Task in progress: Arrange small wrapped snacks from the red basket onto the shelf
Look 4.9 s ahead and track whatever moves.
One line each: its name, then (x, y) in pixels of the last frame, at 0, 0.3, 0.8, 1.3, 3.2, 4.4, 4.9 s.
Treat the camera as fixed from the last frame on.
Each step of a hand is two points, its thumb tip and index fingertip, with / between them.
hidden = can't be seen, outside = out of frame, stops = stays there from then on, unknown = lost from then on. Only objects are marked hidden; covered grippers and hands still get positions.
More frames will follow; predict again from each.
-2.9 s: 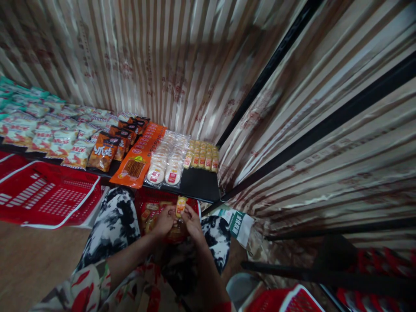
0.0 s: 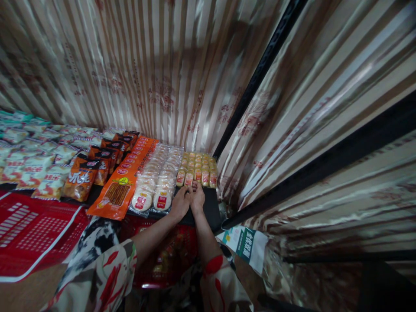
left hand: (187, 195)/(193, 188) (187, 195)/(190, 188) (189, 195)/(191, 187) (188, 195)/(190, 188) (160, 248)/(164, 249) (150, 261)/(150, 265) unknown
right hand: (190, 186)/(191, 183) (191, 187)/(193, 183) (192, 187)/(193, 182) (192, 188)/(192, 182) (165, 241)/(159, 240) unknown

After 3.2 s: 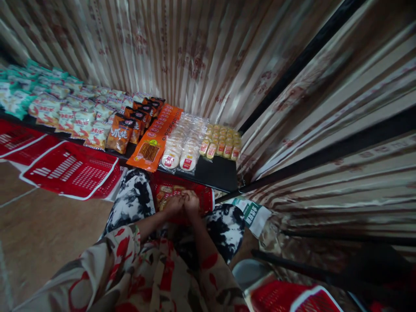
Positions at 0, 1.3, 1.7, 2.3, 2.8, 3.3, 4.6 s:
left hand: (183, 200)/(186, 202) (173, 209)/(172, 212) unknown

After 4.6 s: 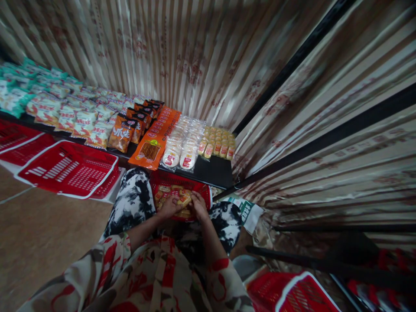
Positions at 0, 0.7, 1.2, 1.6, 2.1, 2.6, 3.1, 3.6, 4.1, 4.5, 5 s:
small yellow wrapped snack: (185, 199) (185, 202) (186, 201) (186, 201) (188, 199) (194, 199) (201, 192) (210, 180) (216, 172) (217, 168) (220, 163)
left hand: (183, 207)/(181, 202) (182, 208)/(183, 204) (181, 208)/(184, 205) (181, 206)/(184, 204) (182, 206)/(185, 203) (188, 203)/(191, 199) (195, 196)/(198, 192) (201, 187)/(206, 184) (207, 179)/(212, 175) (209, 176)/(213, 172) (213, 174)/(217, 167)
right hand: (191, 193)/(191, 192) (188, 195)/(190, 194) (187, 195)/(188, 196) (187, 196)/(189, 196) (189, 195)/(187, 194) (195, 196)/(194, 192) (203, 191)/(200, 186) (213, 180)/(213, 176) (215, 176)/(218, 170) (217, 174)/(219, 167) (220, 168)/(222, 163)

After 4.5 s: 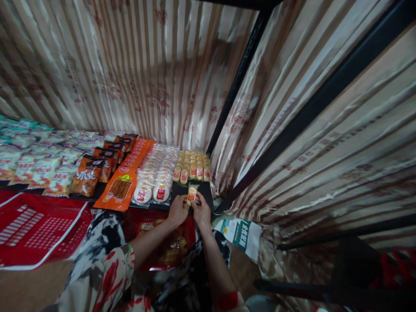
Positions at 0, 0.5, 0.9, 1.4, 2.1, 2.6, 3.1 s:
small yellow wrapped snack: (192, 194) (194, 188) (195, 183) (193, 179) stops
left hand: (184, 205)/(189, 198) (188, 202)/(193, 193) (190, 202)/(193, 190) (190, 198)/(193, 186) (190, 196)/(192, 184) (191, 196)/(191, 185) (188, 197)/(191, 188)
right hand: (193, 200)/(194, 192) (196, 193)/(197, 187) (197, 188)/(197, 182) (196, 183)/(196, 179) stops

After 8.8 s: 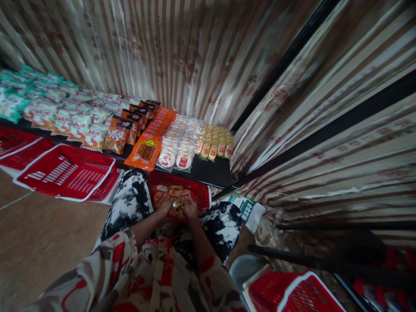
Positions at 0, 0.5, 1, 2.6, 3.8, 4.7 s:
small yellow wrapped snack: hidden (178, 206) (182, 206) (187, 196) (218, 169) (225, 160)

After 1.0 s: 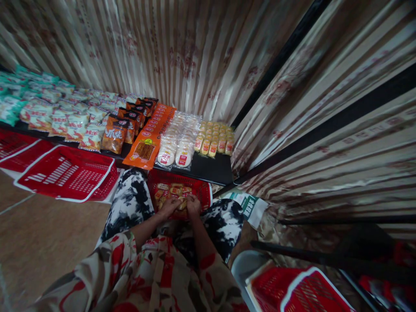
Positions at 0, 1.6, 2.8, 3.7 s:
small yellow wrapped snack: (183, 205) (187, 194) (218, 166) (225, 156)
left hand: (183, 200)/(180, 205) (190, 200)/(191, 199) (213, 172)/(214, 169) (220, 160)/(221, 159)
right hand: (188, 196)/(186, 196) (192, 192)/(188, 191) (219, 173)/(220, 167) (224, 165)/(225, 160)

